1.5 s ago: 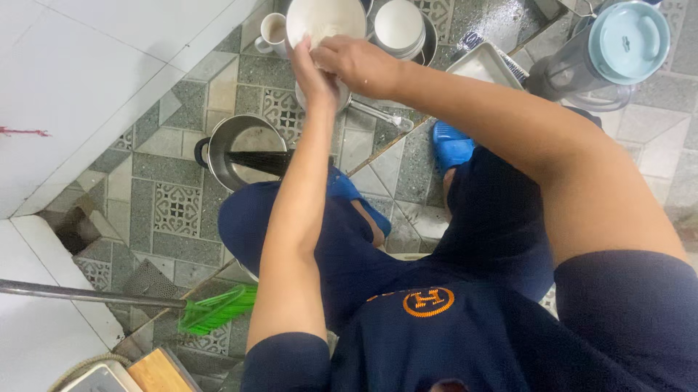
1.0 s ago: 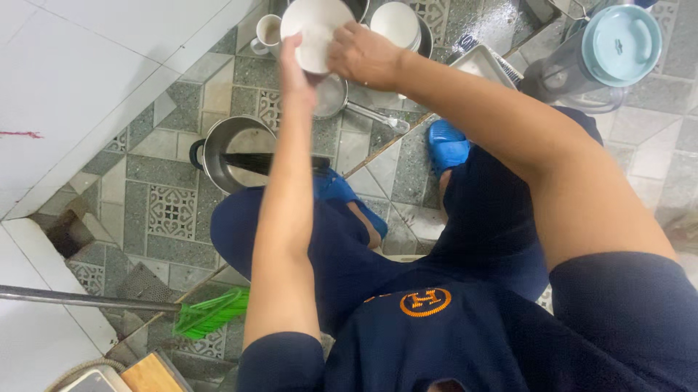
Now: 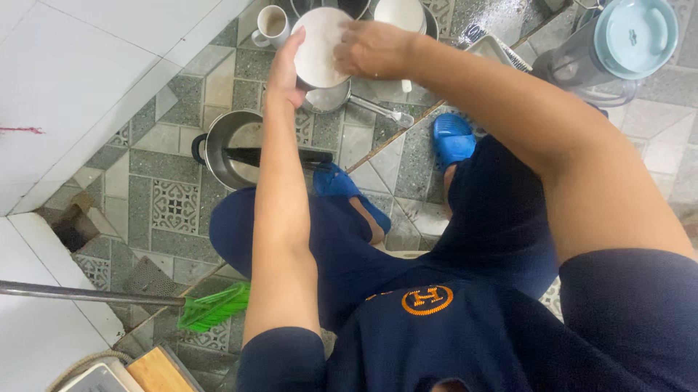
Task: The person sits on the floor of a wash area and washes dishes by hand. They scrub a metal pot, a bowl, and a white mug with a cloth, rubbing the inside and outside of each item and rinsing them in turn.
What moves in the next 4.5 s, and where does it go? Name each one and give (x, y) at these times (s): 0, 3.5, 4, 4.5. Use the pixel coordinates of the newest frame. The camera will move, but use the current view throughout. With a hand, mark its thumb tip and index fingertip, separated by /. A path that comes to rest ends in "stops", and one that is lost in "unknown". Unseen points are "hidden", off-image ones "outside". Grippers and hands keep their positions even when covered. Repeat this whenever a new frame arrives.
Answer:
white bowl: (323, 47) (311, 23) (328, 54) (311, 31)
off-white mesh dishcloth: (339, 57) hidden (326, 19) (330, 11)
left hand: (298, 20)/(317, 17) (290, 27)/(281, 0) (306, 16)/outside (290, 3)/outside

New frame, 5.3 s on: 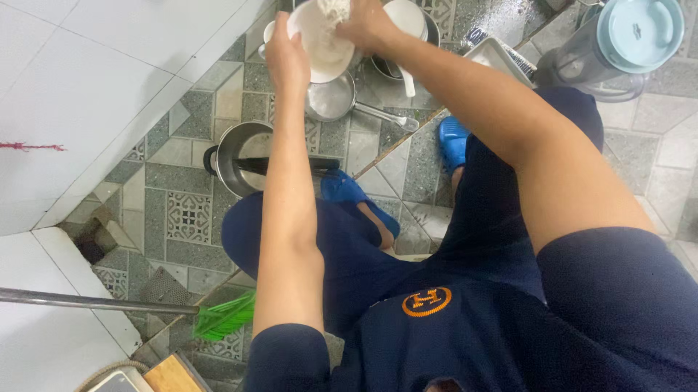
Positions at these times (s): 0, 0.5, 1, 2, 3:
white bowl: (322, 42) (305, 18) (283, 25) (307, 11) (307, 25)
off-white mesh dishcloth: (333, 15) (332, 47) (350, 15) (365, 6) (342, 24)
left hand: (299, 20)/outside (288, 37)/(265, 14) (281, 51)/(261, 20) outside (307, 16)/(297, 1)
right hand: (314, 25)/(328, 16) (295, 28)/(283, 53) outside outside outside

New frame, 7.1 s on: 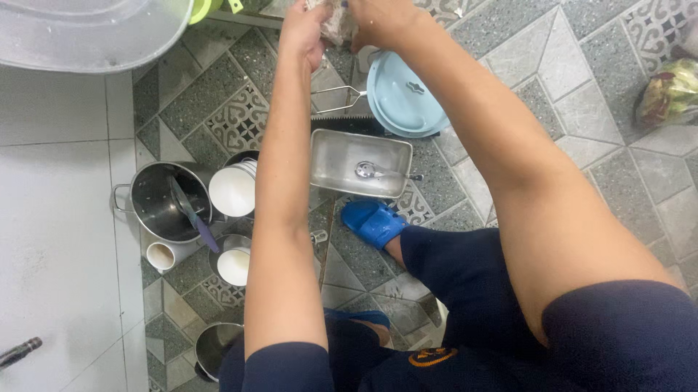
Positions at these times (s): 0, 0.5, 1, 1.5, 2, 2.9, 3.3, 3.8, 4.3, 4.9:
white mug: (166, 255) (166, 255) (166, 255) (166, 255) (166, 255) (162, 295) (126, 312) (92, 337) (132, 347) (140, 327)
off-white mesh dishcloth: hidden (320, 31) (217, 119) (168, 251) (187, 246) (172, 267) (79, 316) (46, 352) outside (103, 361)

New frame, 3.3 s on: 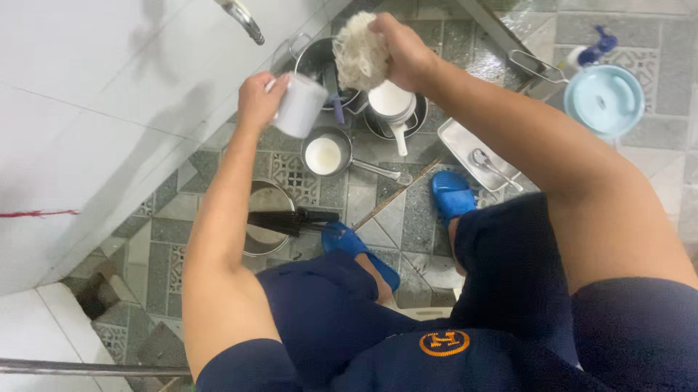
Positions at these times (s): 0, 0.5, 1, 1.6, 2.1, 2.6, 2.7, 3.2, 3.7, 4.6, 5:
white mug: (298, 105) (361, 69) (340, 110) (343, 107) (337, 111) (340, 83) (342, 83) (325, 96) (349, 111) (350, 98) (344, 104)
off-white mesh dishcloth: (360, 51) (379, 36) (349, 90) (369, 84) (368, 131) (354, 117) (359, 110) (339, 125) (383, 72) (371, 87) (368, 95)
left hand: (295, 68)/(284, 82) (351, 23)/(329, 63) (332, 56)/(311, 84) (317, 47)/(309, 76) (315, 52)/(318, 67) (314, 68)/(313, 97) (330, 74)/(323, 99) (279, 53)/(283, 88) (304, 48)/(316, 64) (342, 91)/(328, 118) (308, 62)/(306, 100)
right hand: (362, 16)/(342, 22) (377, 18)/(384, 6) (330, 109)/(338, 88) (381, 66)/(382, 64) (365, 138)/(364, 117) (357, 96)/(353, 90) (359, 86)/(352, 83) (331, 130)/(330, 94) (394, 54)/(392, 56) (362, 83)/(367, 91) (361, 98)/(372, 70)

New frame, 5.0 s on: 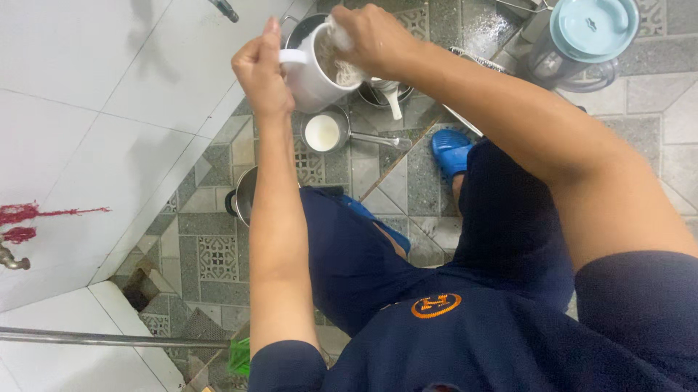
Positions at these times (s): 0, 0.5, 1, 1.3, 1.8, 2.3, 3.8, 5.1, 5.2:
white mug: (323, 68) (334, 88) (324, 62) (321, 70) (333, 87) (328, 69) (333, 86) (339, 93) (334, 76)
left hand: (274, 24)/(279, 63) (294, 22)/(306, 38) (306, 43)/(299, 71) (284, 31)/(285, 64) (298, 27)/(299, 56) (290, 31)/(291, 62) (286, 36)/(293, 38) (303, 35)/(305, 46) (300, 30)/(298, 55)
right hand: (334, 56)/(341, 26) (334, 68)/(336, 42) (337, 56)/(341, 59) (332, 55)/(338, 34) (333, 62)/(339, 44) (333, 51)/(336, 27) unknown

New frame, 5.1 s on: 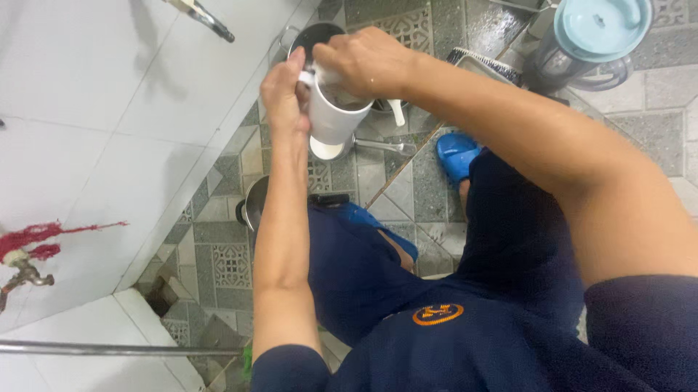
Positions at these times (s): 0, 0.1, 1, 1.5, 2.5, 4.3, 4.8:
white mug: (336, 107) (329, 91) (338, 117) (323, 84) (317, 88) (305, 79) (310, 86)
off-white mesh dishcloth: (330, 81) (332, 55) (338, 100) (352, 68) hidden hidden (331, 60)
left hand: (296, 53)/(300, 63) (293, 49)/(293, 73) (297, 58)/(298, 68) (310, 61)/(298, 93) (324, 100)/(302, 101) (335, 95)/(310, 110) (288, 79)/(273, 102)
right hand: (325, 83)/(325, 58) (321, 64)/(335, 44) (332, 90)/(324, 72) (335, 63)/(343, 66) unknown

